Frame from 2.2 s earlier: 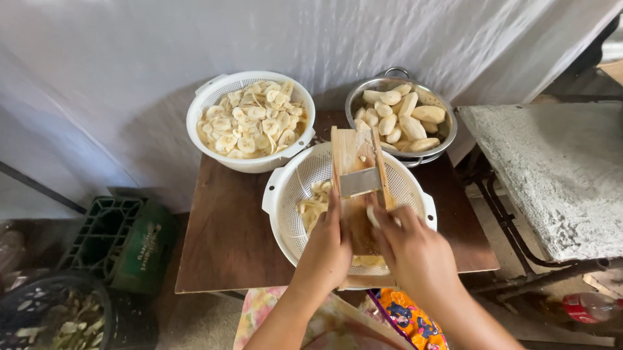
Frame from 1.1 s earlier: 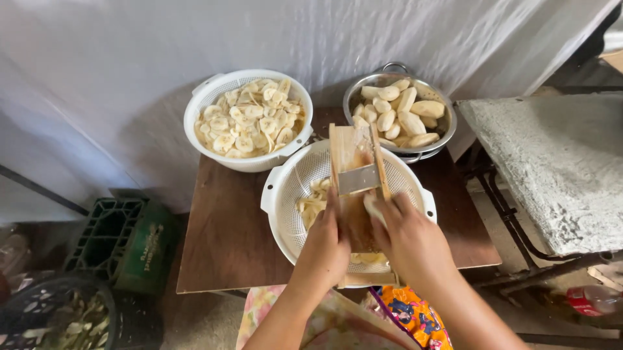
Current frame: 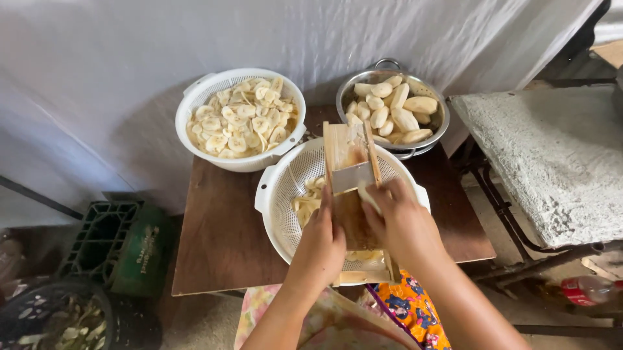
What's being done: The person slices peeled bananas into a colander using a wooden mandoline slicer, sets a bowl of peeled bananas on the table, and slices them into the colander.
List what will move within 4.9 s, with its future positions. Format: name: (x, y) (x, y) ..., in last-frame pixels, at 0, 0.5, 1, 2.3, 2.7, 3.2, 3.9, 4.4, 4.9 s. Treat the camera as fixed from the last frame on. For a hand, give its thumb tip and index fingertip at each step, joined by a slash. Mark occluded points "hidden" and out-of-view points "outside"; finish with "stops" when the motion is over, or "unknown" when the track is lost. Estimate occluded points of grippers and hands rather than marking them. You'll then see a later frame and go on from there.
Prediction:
wooden mandoline slicer: (354, 201) (351, 200) (350, 200) (359, 200) (357, 203) (356, 202) (331, 192) (344, 203) (342, 200)
peeled banana piece: (367, 194) (356, 168) (352, 151) (368, 195) (358, 151) (357, 150) (411, 151) (355, 200) (355, 220)
left hand: (337, 223)/(324, 185) (332, 221)/(319, 186) (332, 217)/(319, 184) (339, 222)/(326, 184) (338, 222)/(324, 189) (336, 221)/(324, 188) (306, 208)/(303, 178) (324, 225)/(311, 185) (323, 224)/(307, 184)
right hand: (369, 209)/(369, 193) (356, 182)/(360, 170) (353, 164)/(356, 153) (372, 212)/(371, 195) (361, 162)/(364, 153) (361, 162)/(362, 154) (435, 152)/(415, 145) (357, 214)/(354, 197) (358, 234)/(356, 216)

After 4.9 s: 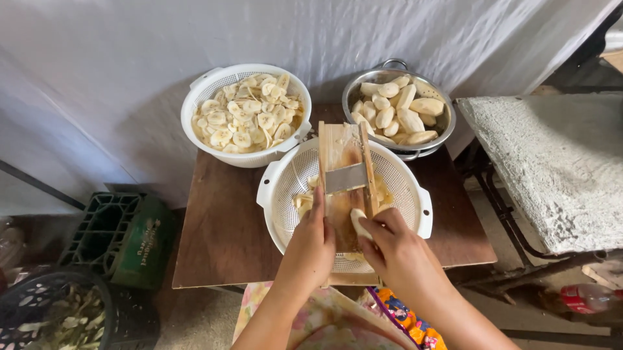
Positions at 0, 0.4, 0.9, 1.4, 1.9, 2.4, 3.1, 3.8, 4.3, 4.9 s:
peeled banana piece: (359, 222) (353, 178) (358, 159) (358, 153) (359, 167) (363, 205) (356, 175) (363, 197) (361, 198) (357, 158)
right hand: (362, 236)/(360, 218) (354, 193)/(354, 178) (356, 172)/(357, 159) (358, 168)/(360, 156) (355, 181)/(360, 170) (365, 223)/(361, 198) (359, 189)/(352, 168) (365, 207)/(355, 183) (367, 208)/(357, 183) (358, 171)/(354, 151)

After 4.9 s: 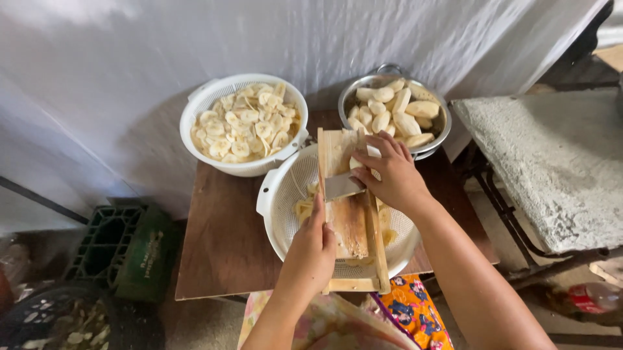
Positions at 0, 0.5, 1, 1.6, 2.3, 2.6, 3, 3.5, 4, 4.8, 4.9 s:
peeled banana piece: (356, 163) (360, 203) (355, 164) (360, 170) (357, 172) (360, 198) (362, 188) (360, 193) (363, 207) (352, 196) (353, 197)
right hand: (357, 176)/(353, 156) (361, 215)/(354, 191) (354, 178)/(351, 159) (358, 183)/(357, 163) (356, 182)/(357, 165) (363, 206)/(359, 186) (362, 195)/(362, 178) (361, 203)/(360, 186) (363, 205)/(362, 188) (353, 207)/(353, 190) (353, 206)/(353, 190)

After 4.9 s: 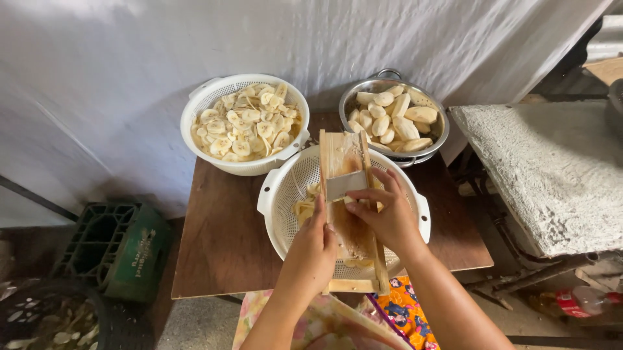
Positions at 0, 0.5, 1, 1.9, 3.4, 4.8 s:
peeled banana piece: (350, 200) (362, 209) (362, 203) hidden (344, 212) hidden
right hand: (351, 210)/(351, 194) (368, 217)/(368, 202) (373, 220)/(373, 212) (395, 197)/(394, 190) (352, 219)/(346, 202) (350, 232)/(346, 216)

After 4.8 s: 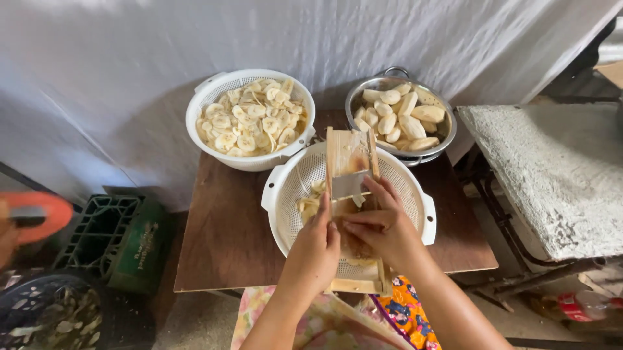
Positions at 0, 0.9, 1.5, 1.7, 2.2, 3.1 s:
right hand: (353, 225)/(350, 209) (353, 197)/(350, 183) (353, 183)/(350, 178) (359, 175)/(355, 172) (363, 187)/(364, 177) (375, 176)/(381, 168)

